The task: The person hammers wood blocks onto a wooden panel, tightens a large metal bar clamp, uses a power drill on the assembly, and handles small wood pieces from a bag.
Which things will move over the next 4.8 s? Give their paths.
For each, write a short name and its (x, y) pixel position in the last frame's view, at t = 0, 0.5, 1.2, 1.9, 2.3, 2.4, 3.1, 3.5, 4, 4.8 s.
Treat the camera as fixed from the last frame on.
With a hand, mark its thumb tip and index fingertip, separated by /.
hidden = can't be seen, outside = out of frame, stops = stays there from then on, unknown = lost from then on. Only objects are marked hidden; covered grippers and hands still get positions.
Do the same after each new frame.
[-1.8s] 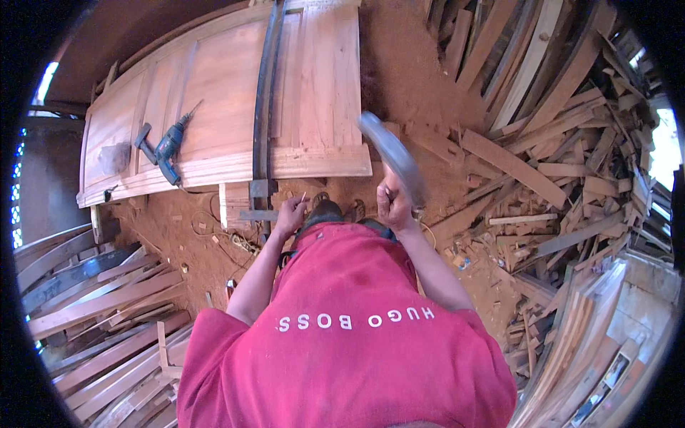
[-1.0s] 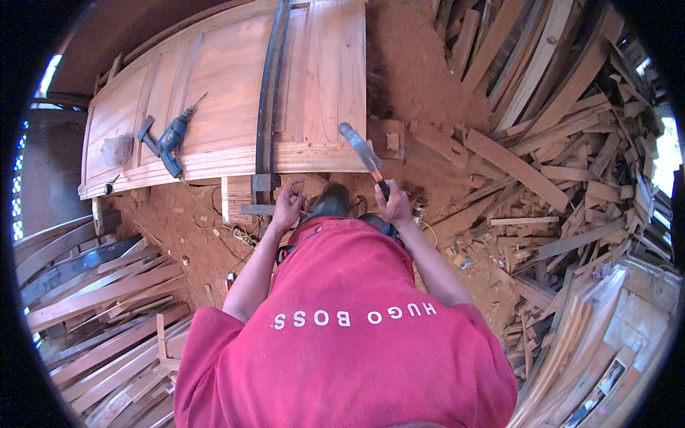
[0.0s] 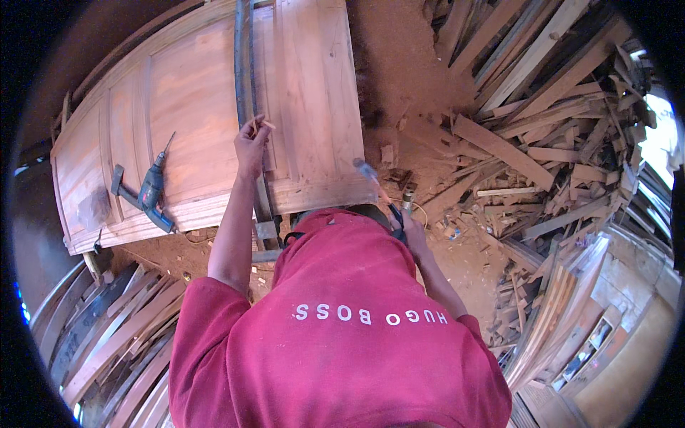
claw hammer with orange and black handle: (383, 195) (412, 152) (350, 80) outside outside outside outside outside (351, 82) (344, 102)
small wooden peg: (267, 124) (254, 12) outside outside outside outside hidden hidden hidden hidden
small wooden peg: hidden hidden hidden (257, 13) (259, 13) (262, 10) (259, 12) (260, 9) outside outside
left hand: (267, 124)/(264, 117) (265, 13)/(261, 15) outside (255, 17)/(252, 10) (256, 17)/(252, 11) (258, 16)/(254, 9) (256, 18)/(252, 13) (258, 15)/(252, 12) (264, 8)/(262, 1) outside
right hand: (392, 219)/(398, 214) (406, 183)/(410, 194) (345, 105)/(353, 111) outside outside outside (303, 13)/(311, 11) (304, 21)/(313, 21) (348, 109)/(353, 115) (345, 129)/(350, 135)

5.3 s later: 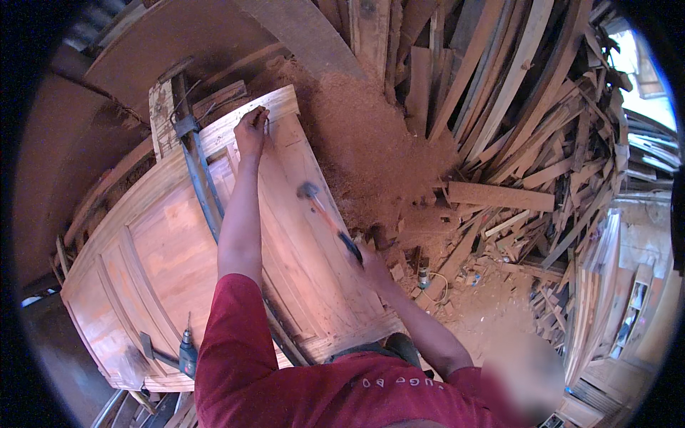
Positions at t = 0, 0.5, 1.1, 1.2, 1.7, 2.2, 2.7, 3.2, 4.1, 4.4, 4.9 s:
claw hammer with orange and black handle: (327, 220) (283, 117) (351, 60) (348, 110) (300, 133) (270, 117) (340, 80) (398, 243) (327, 286) stops
left hand: (266, 112)/(261, 108) (268, 115)/(263, 108) (262, 157)/(254, 144) (266, 153)/(257, 141) (265, 156)/(256, 145) (261, 156)/(255, 145) (258, 156)/(253, 147) (258, 154)/(253, 147) (386, 358)/(383, 348) (403, 398)/(397, 387) (327, 416)/(324, 408)
right hand: (347, 255)/(354, 254) (301, 153)/(314, 153) (303, 137)/(312, 134) (309, 150)/(320, 149) (313, 164)/(324, 165) (286, 158)/(302, 158) (304, 145)/(314, 140) (407, 280)/(411, 274) (421, 339)/(421, 334) (435, 337)/(435, 335) (383, 364)/(385, 360)

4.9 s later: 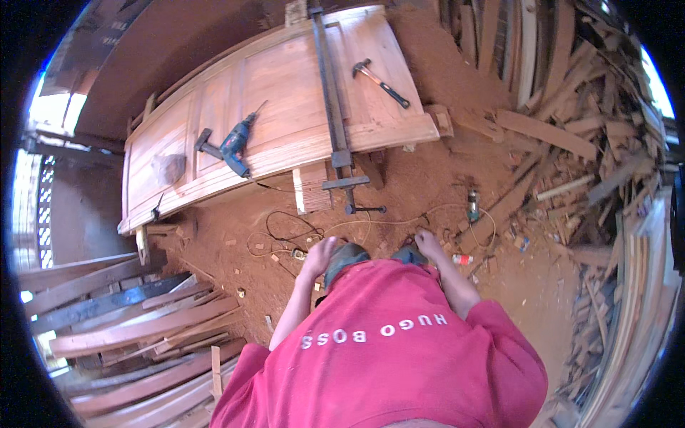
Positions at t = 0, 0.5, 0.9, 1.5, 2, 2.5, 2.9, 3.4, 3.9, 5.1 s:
left hand: (333, 240)/(333, 243) (264, 306)/(272, 309) (245, 222)/(253, 225) (352, 162)/(362, 157) (362, 164)/(366, 163) (372, 167)/(383, 170) (368, 165)/(376, 168) (372, 172)/(377, 168) (378, 172)/(382, 167) (301, 42)/(303, 39)
right hand: (416, 236)/(418, 237) (386, 208)/(387, 209) (391, 207)/(382, 206) (397, 208)/(393, 211) (406, 204)/(399, 204) (301, 219)/(304, 220) (361, 220)/(349, 213) (353, 226)/(347, 229) (377, 208)/(373, 207) (353, 230)/(364, 227)

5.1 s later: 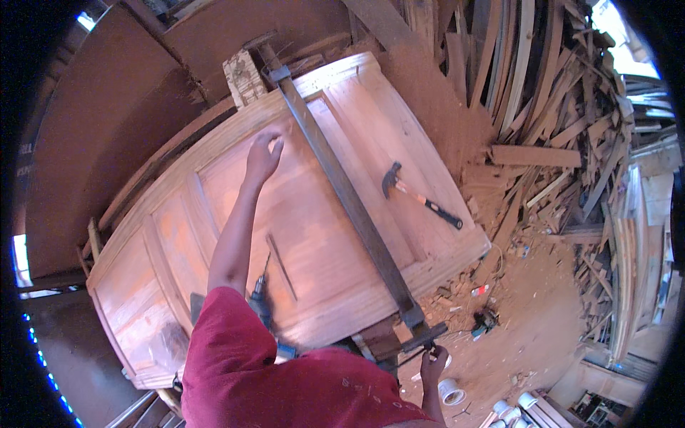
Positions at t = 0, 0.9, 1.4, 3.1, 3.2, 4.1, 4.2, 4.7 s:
long metal bar clamp: (345, 193) (330, 181) (346, 186) (255, 270) (253, 271) (216, 293) (215, 291) (207, 316)
thin wooden strip: hidden (322, 72) (379, 118) (216, 281) (213, 282) (204, 308) (213, 329) hidden
left hand: (284, 144)/(282, 136) (323, 65)/(316, 66) (378, 123)/(373, 119) (238, 281)/(239, 280) (235, 283)/(236, 282) (198, 289)/(208, 289) (195, 294)/(209, 294) (232, 320)/(228, 304)
right hand: (424, 354)/(432, 347) (418, 345)/(422, 341) (420, 349)/(430, 348) (358, 394)/(364, 390) (352, 399)/(359, 396) (285, 413)/(290, 404) (285, 415)/(291, 406) (274, 419)/(283, 418)

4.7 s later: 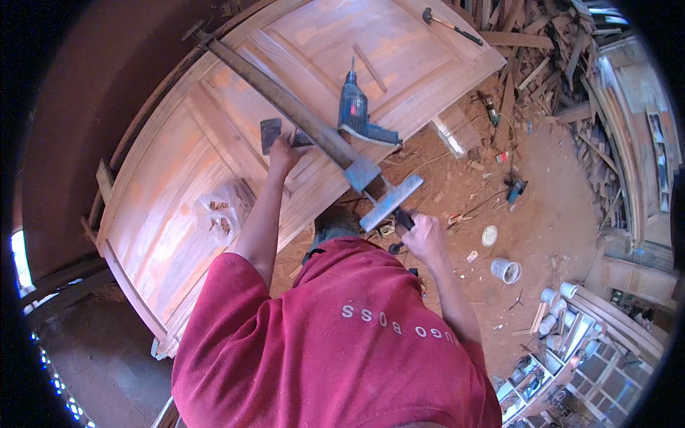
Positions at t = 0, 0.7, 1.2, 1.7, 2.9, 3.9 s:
long metal bar clamp: (294, 109) (298, 106) (286, 132) (280, 127) (284, 118) (284, 118)
short heavy hammer with dark wedge head: (280, 137) (296, 197) (256, 268) (200, 267) (195, 260) (195, 260)
left hand: (305, 150)/(298, 136) (286, 207)/(294, 190) (270, 280)/(259, 267) (203, 275)/(198, 262) (240, 266)/(230, 255) (249, 263)/(234, 254)
right hand: (398, 224)/(406, 222) (394, 219)/(408, 218) (367, 237)/(375, 230) (393, 230)/(381, 235) (372, 259)/(362, 261) (399, 249)/(386, 247)

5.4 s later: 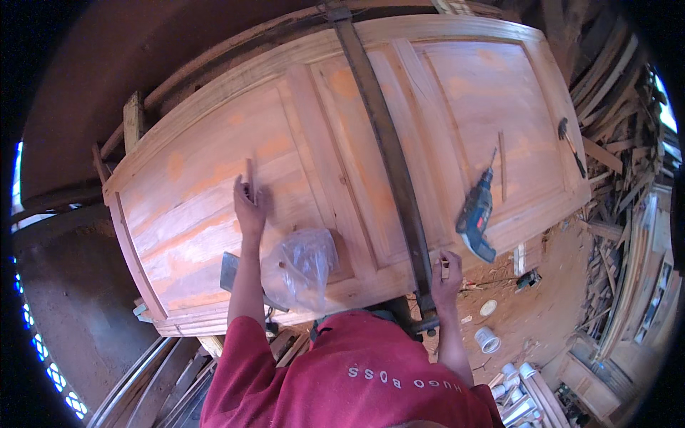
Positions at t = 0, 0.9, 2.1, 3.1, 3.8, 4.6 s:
long metal bar clamp: (387, 144) (393, 120) (383, 118) (375, 117) (376, 115) (362, 114)
thin wooden strip: (250, 180) (279, 37) hidden hidden hidden hidden
left hand: (257, 192)/(242, 178) (271, 48)/(265, 45) (303, 39)/(300, 42) (322, 36)/(325, 37) (321, 37)/(324, 40) (316, 37)/(319, 43)
right hand: (440, 262)/(443, 252) (386, 165)/(409, 144) (385, 165)/(405, 142) (386, 164)/(403, 141) (382, 165)/(402, 140) (385, 169)/(403, 146)

